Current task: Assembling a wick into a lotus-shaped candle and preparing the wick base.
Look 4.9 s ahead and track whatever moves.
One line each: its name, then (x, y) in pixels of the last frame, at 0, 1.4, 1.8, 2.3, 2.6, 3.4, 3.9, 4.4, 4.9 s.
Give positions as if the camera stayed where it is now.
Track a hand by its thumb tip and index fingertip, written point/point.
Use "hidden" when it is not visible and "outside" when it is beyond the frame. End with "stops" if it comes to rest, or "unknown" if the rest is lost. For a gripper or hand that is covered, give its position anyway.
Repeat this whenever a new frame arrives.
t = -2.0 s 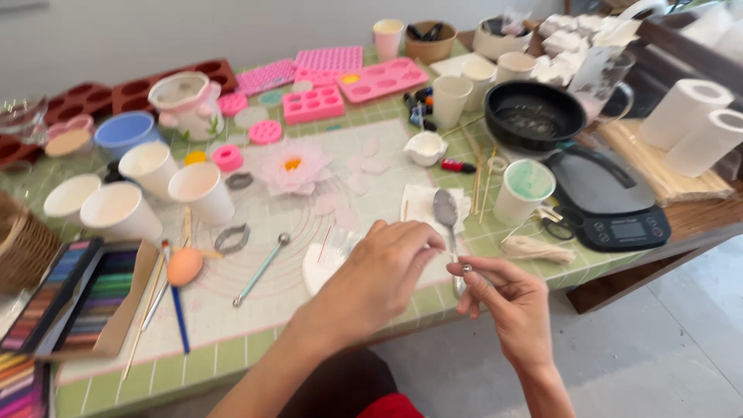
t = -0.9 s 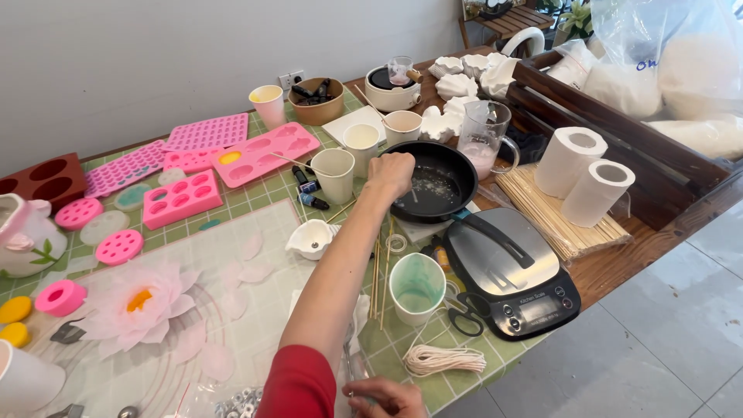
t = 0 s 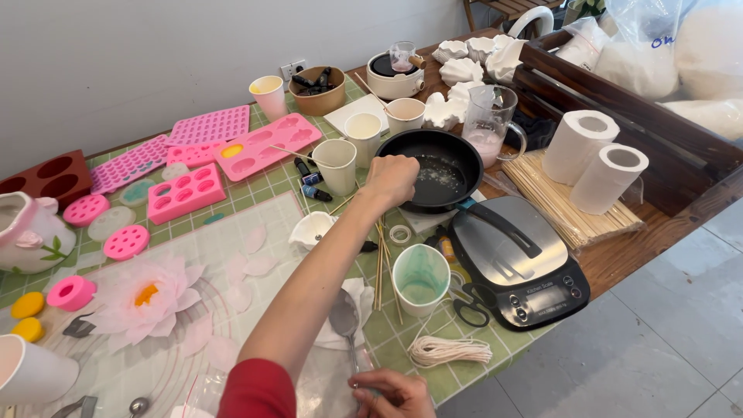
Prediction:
small metal wick tab: (354, 384) outside outside outside outside outside outside outside outside
left hand: (402, 187)/(405, 184) outside outside outside outside outside outside outside outside
right hand: (358, 394)/(356, 384) outside/(285, 417) outside outside outside outside outside outside outside

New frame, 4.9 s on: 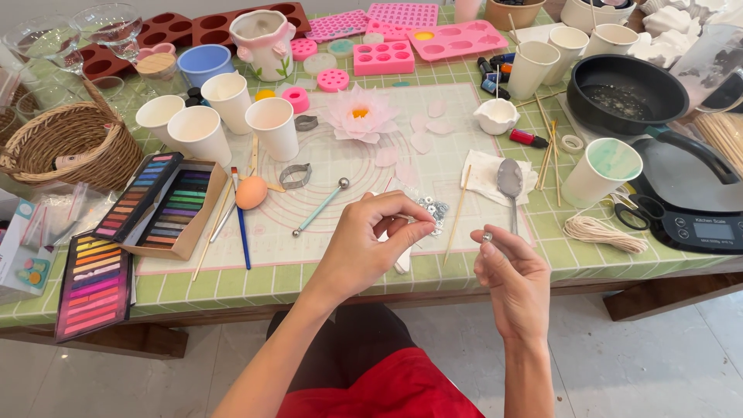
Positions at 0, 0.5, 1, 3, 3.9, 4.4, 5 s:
white candle wick: (404, 218) (396, 212) (370, 240) (330, 205) (304, 234) (296, 231) (312, 278)
small metal wick tab: (486, 237) (489, 236) (434, 244) (382, 215) (378, 229) (382, 231) (376, 235)
black-handled scissors: (633, 209) (633, 209) (633, 209) hidden (428, 286) (430, 286) (427, 296)
left hand: (431, 231)/(427, 230) (419, 224)/(419, 222) (403, 246)/(377, 240) (374, 218)/(344, 210) (371, 237)/(338, 241) stops
right hand: (487, 248)/(487, 229) (490, 247)/(487, 228) (434, 256)/(433, 235) (620, 226)/(600, 237) (457, 300)/(455, 330) (455, 299)/(453, 331) (427, 313)/(449, 327)

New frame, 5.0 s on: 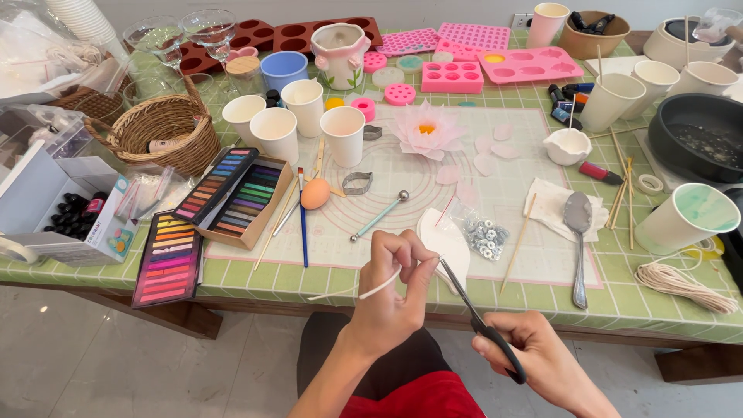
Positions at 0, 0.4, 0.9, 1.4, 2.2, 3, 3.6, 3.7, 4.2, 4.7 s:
white candle wick: (371, 291) (373, 283) (372, 276) (377, 276) (398, 287) (396, 274) (393, 241) (397, 236) (416, 194) (382, 209)
small metal wick tab: (440, 257) (441, 254) (441, 251) (445, 252) (446, 252) (444, 254) (435, 228) (443, 226) hidden hidden
black-handled scissors: (479, 324) (480, 320) (478, 317) (484, 323) (470, 320) (461, 319) (459, 288) (457, 287) (460, 304) (576, 281)
left hand: (435, 262)/(405, 260) (436, 259)/(403, 252) (436, 254)/(404, 249) (439, 256)/(406, 250) (436, 255)/(412, 252) (436, 254)/(413, 247) (431, 232)/(410, 224) (439, 229)/(414, 218) (432, 194)/(416, 180) (426, 210)/(396, 196)
right hand: (477, 341)/(498, 360) (473, 335)/(501, 357) (474, 333)/(499, 355) (472, 335)/(512, 352) (499, 343)/(490, 366) (471, 335)/(466, 357) (455, 299)/(454, 322) (451, 296)/(446, 313) (449, 306)/(453, 321) (568, 288)/(592, 280)

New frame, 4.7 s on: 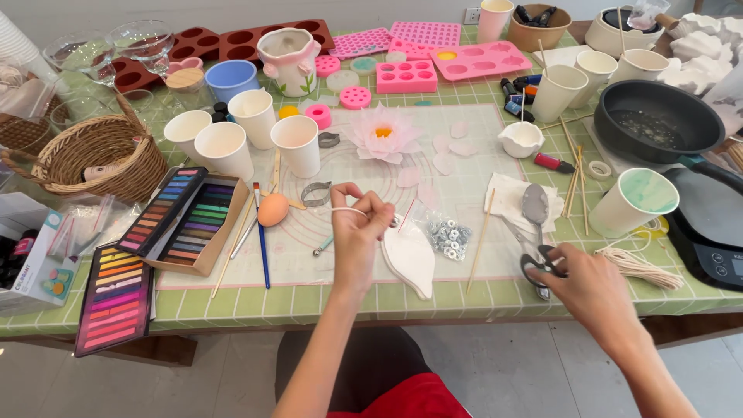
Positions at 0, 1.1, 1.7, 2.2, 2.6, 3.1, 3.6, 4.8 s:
white candle wick: (347, 210) (410, 223) (420, 242) (415, 248) (408, 254) (351, 205) (354, 205) (347, 202)
small metal wick tab: hidden (464, 243) (478, 242) (477, 261) (478, 265) (474, 255) (472, 256) (467, 260)
black-handled scissors: (539, 264) (586, 263) stops
left hand: (391, 207)/(361, 196) (461, 229)/(433, 212) (426, 244)/(425, 231) (436, 252)/(439, 238) (446, 260)/(445, 252) (452, 263)/(455, 252) (458, 262)/(455, 256) (453, 264)/(451, 263)
right hand: (533, 271)/(555, 261) (465, 255)/(469, 231) (485, 248)/(477, 237) (485, 266)/(476, 257) (486, 269)/(476, 259) (481, 262)/(471, 250) (478, 263)/(467, 251) (471, 268)/(464, 255)

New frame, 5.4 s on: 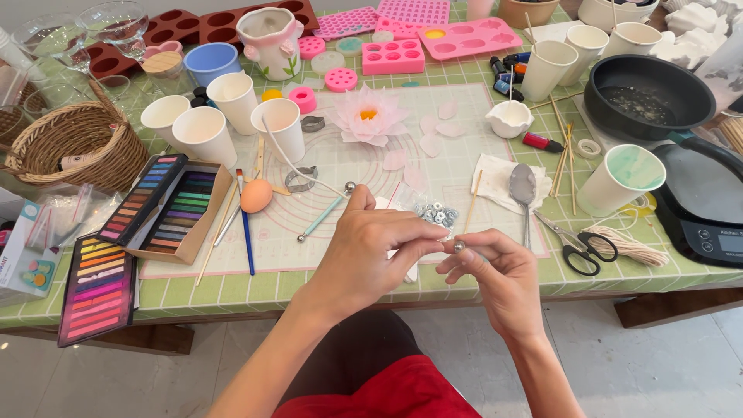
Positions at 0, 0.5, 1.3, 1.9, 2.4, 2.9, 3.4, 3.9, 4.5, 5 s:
white candle wick: (327, 187) (382, 240) hidden hidden hidden (400, 230) (411, 233) (423, 236) stops
left hand: (438, 246)/(436, 243) (428, 237)/(424, 237) (427, 236)/(420, 235) (421, 239)/(420, 238) (417, 232)/(414, 233) (415, 236)/(429, 229) (424, 240)/(426, 233) (441, 245)/(434, 238) stops

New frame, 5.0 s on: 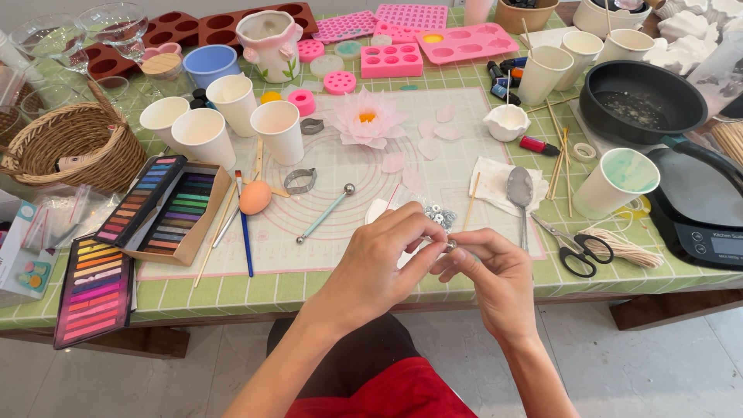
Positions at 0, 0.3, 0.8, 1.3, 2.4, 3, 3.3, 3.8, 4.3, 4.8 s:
white candle wick: (425, 238) (425, 238) (428, 238) (440, 242) (444, 245) (436, 246) (447, 253) (448, 253) (449, 254) (458, 263)
small metal wick tab: (450, 245) (450, 245) (453, 244) (456, 246) (455, 246) (458, 252) (457, 253) (461, 254) (466, 256) (467, 262)
left hand: (442, 248)/(434, 240) (442, 248)/(434, 241) (442, 248)/(437, 240) (440, 248)/(442, 236) (445, 252)/(437, 245) (440, 256)/(447, 234) (445, 256)/(444, 248) (438, 258)/(449, 255) (450, 260)/(458, 247) (450, 262)/(460, 258)
right hand: (455, 254)/(449, 239) (455, 254)/(449, 239) (454, 253)/(450, 240) (463, 246)/(447, 243) (455, 255)/(450, 244) (462, 258)/(454, 249) (460, 260)/(455, 249) (461, 263)/(456, 253) (467, 265)/(463, 248) (469, 271)/(470, 253)

